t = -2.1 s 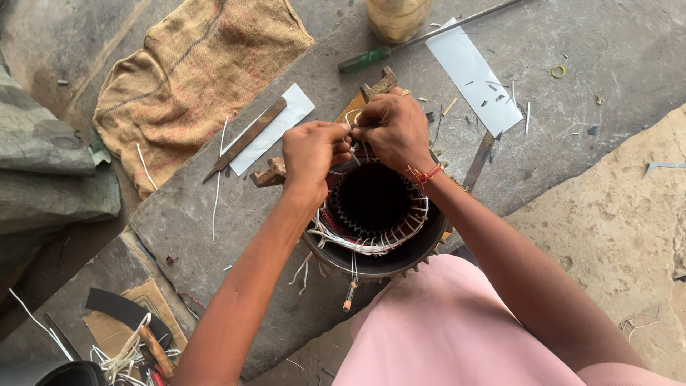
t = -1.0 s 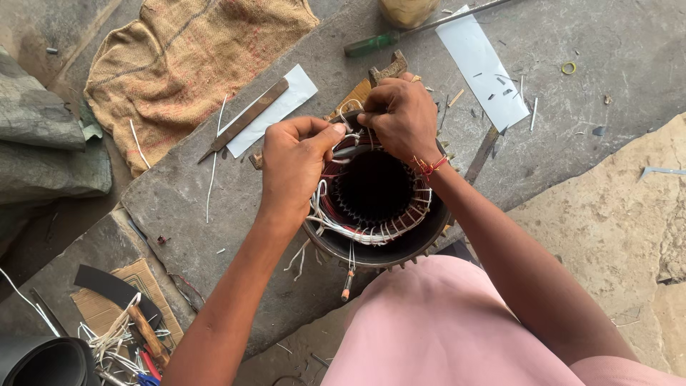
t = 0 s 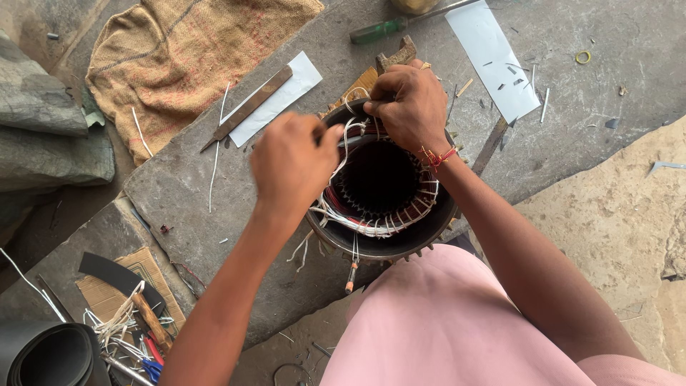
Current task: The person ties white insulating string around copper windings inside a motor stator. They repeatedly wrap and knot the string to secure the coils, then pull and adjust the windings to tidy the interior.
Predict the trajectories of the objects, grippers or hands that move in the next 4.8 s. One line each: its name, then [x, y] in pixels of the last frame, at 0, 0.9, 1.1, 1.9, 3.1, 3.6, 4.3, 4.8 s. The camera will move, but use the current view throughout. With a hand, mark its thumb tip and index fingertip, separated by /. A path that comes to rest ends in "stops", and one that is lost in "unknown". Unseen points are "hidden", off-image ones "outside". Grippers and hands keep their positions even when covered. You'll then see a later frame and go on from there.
white binding string: [352, 125] [352, 123] [351, 135] [363, 129] [344, 124] [342, 121] [346, 130] [306, 128]
thin red lacing wire: hidden hidden hidden hidden [326, 168] [304, 170] [301, 192] hidden
left hand: [339, 132]/[321, 139] [347, 116]/[341, 120] [352, 115]/[343, 120] [330, 118]/[336, 119] [316, 69]/[307, 86] [358, 181]/[355, 185] [279, 188]/[274, 195] [196, 78]/[191, 85]

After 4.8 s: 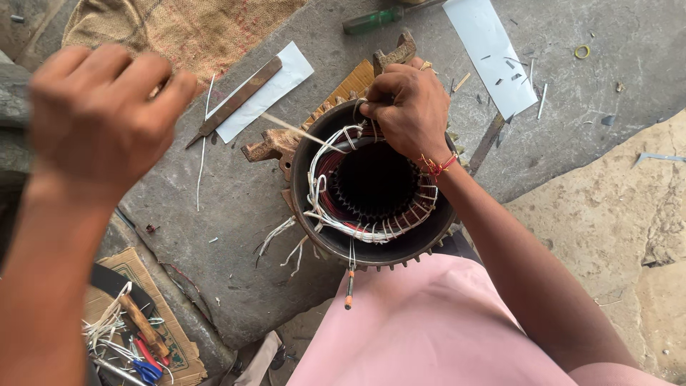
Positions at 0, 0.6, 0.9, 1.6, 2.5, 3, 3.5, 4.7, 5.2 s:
white binding string: [300, 132] [314, 114] [322, 131] [326, 135] [339, 137] [347, 139] [353, 147] [335, 134] [344, 131]
left hand: [179, 80]/[174, 87] [237, 45]/[243, 63] [350, 158]/[344, 160] [375, 180]/[358, 151] [365, 150]/[361, 154] [356, 156]/[359, 151] [370, 174]/[366, 168] [343, 142]/[350, 142] [335, 137]/[333, 130]
right hand: [363, 108]/[371, 104] [363, 107]/[371, 103] [363, 107]/[372, 103] [361, 109]/[371, 104] [359, 107]/[369, 103] [360, 110]/[371, 103] [360, 110]/[371, 103] [378, 115]/[384, 110] [374, 165]/[363, 150]

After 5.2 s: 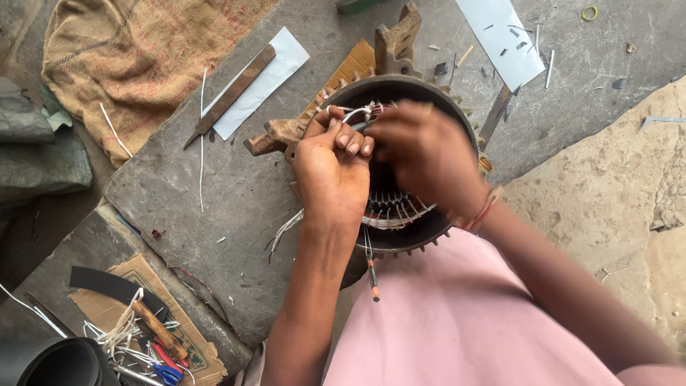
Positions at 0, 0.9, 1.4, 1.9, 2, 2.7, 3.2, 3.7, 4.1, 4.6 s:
white binding string: [349, 114] [364, 139] [364, 126] [365, 126] [359, 125] [352, 128] [359, 131] [355, 130] [354, 132] [361, 131]
left hand: [339, 120]/[337, 113] [375, 162]/[383, 140] [371, 144]/[381, 143] [370, 145]/[379, 151] [371, 146]/[379, 151] [367, 147]/[374, 148] [375, 148]/[379, 149] [369, 147]/[375, 150] [373, 151]/[378, 155] [381, 148]/[383, 150]
right hand: [383, 146]/[371, 131] [382, 167]/[383, 158] [416, 133]/[412, 122] [379, 119]/[408, 95] [377, 117]/[409, 93] [397, 175]/[371, 142] [390, 176]/[383, 161] [396, 179]/[379, 157] [406, 190]/[372, 150] [401, 181]/[399, 167]

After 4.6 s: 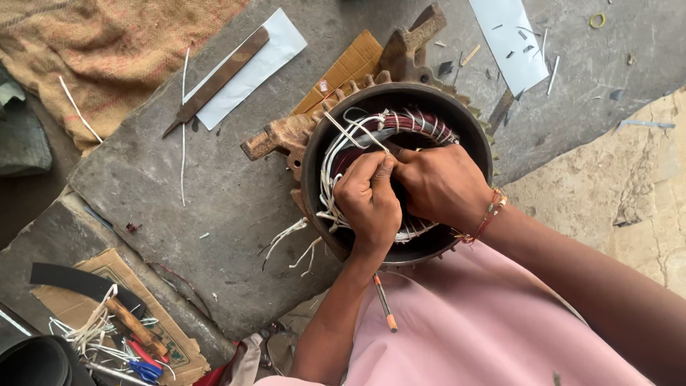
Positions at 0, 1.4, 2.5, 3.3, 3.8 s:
white binding string: [367, 135] [363, 136] [363, 118] [341, 124] [350, 124]
left hand: [388, 155]/[390, 157] [379, 159]/[382, 159] [372, 127]/[387, 137] [356, 151]/[368, 156] [356, 141]/[368, 148]
right hand: [402, 187]/[402, 172] [397, 189]/[390, 166] [427, 105]/[430, 105] [344, 24]/outside [427, 12]/outside

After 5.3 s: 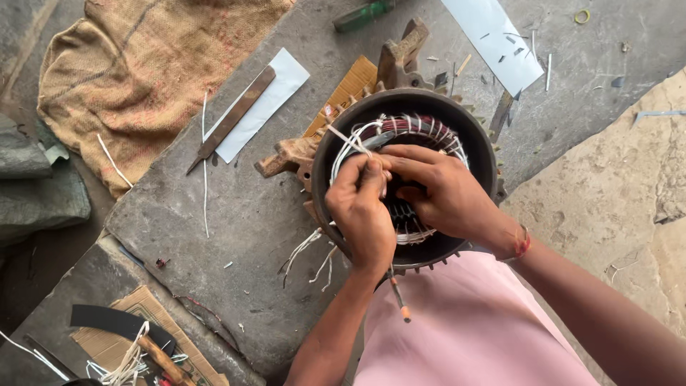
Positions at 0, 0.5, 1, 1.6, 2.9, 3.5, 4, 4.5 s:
white binding string: [352, 142] [364, 152] [365, 155] [358, 135] [371, 91] [365, 90] [356, 128] [351, 129]
left hand: [377, 159]/[390, 164] [389, 174]/[397, 177] [388, 178]/[393, 180] [386, 137]/[399, 148] [365, 149]/[357, 136] [353, 127]/[342, 148] [356, 145]/[361, 146] [350, 144]/[366, 151]
right hand: [400, 194]/[375, 161] [406, 190]/[393, 173] [411, 196]/[405, 181] [395, 165]/[392, 152] [391, 115]/[384, 117] [378, 112]/[379, 112] [373, 112]/[381, 112] [377, 119]/[383, 114]

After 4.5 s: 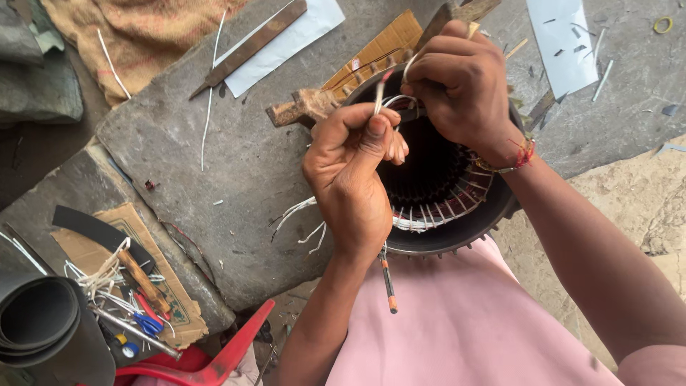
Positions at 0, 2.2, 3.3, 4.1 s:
white binding string: [381, 96] hidden [454, 203] [443, 220]
thin red lacing wire: hidden hidden [531, 186] [485, 212]
left hand: [379, 116]/[393, 127] [501, 163]/[497, 186] [622, 275]/[623, 294] [568, 317]/[574, 317]

